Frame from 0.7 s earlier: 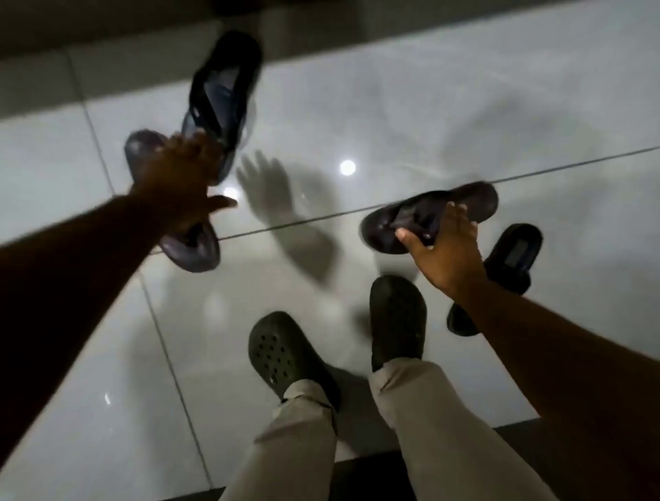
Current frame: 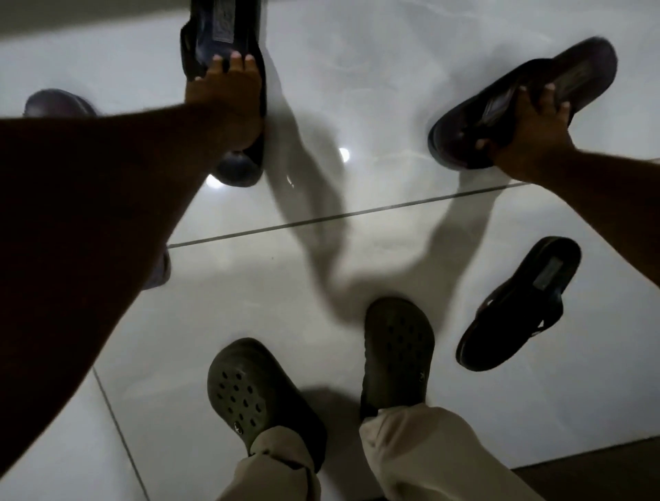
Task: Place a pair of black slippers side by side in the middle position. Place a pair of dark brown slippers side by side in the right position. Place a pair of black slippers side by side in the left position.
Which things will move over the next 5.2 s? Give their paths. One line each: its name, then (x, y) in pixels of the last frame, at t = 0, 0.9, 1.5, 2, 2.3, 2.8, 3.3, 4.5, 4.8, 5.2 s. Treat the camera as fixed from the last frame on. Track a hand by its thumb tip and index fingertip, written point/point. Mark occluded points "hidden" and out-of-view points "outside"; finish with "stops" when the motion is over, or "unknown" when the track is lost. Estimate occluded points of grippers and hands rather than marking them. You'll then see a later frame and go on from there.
black slipper: (227, 81) (222, 158) (169, 156) (169, 156) (169, 156) (169, 156) (169, 156) (169, 156) (164, 156) outside
black slipper: (519, 304) (362, 183) (243, 148) (250, 150) (250, 150) (250, 150) (250, 150) (250, 150) (247, 150) (62, 159)
dark brown slipper: (77, 129) (77, 129) (77, 129) (123, 312) (266, 315) (339, 296) (402, 198) (400, 119) stops
dark brown slipper: (523, 104) (523, 104) (523, 104) (523, 104) (523, 104) (523, 104) (600, 117) (469, 106) stops
left hand: (271, 129)/(261, 60) (249, 219)/(244, 142) (154, 204)/(101, 117) (182, 304)/(149, 299) (311, 311)/(286, 312) (393, 283)/(349, 289) (456, 192)/(407, 203) (198, 224)/(157, 131) (189, 197)/(167, 134) outside
right hand: (477, 150)/(528, 96) (327, 227)/(347, 174) (245, 182)/(244, 133) (348, 218)/(368, 170) (413, 193)/(447, 146) (484, 140)/(534, 81) (565, 145)/(576, 132) (303, 232)/(314, 135) (208, 195)/(253, 127) (19, 214)/(37, 145)

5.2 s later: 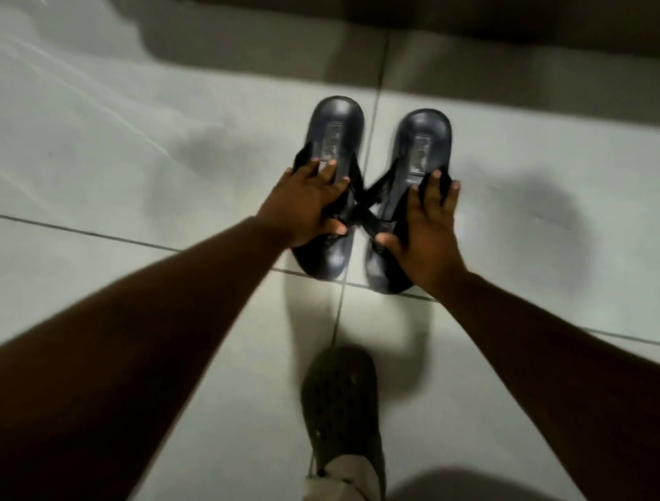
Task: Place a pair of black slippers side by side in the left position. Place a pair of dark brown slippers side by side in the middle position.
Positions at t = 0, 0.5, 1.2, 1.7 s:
black slipper: (328, 188) (197, 167) hidden hidden
black slipper: (408, 200) (260, 187) hidden hidden
left hand: (335, 226)/(336, 171) (205, 206)/(205, 151) outside outside
right hand: (366, 236)/(403, 185) (236, 222)/(261, 162) outside outside

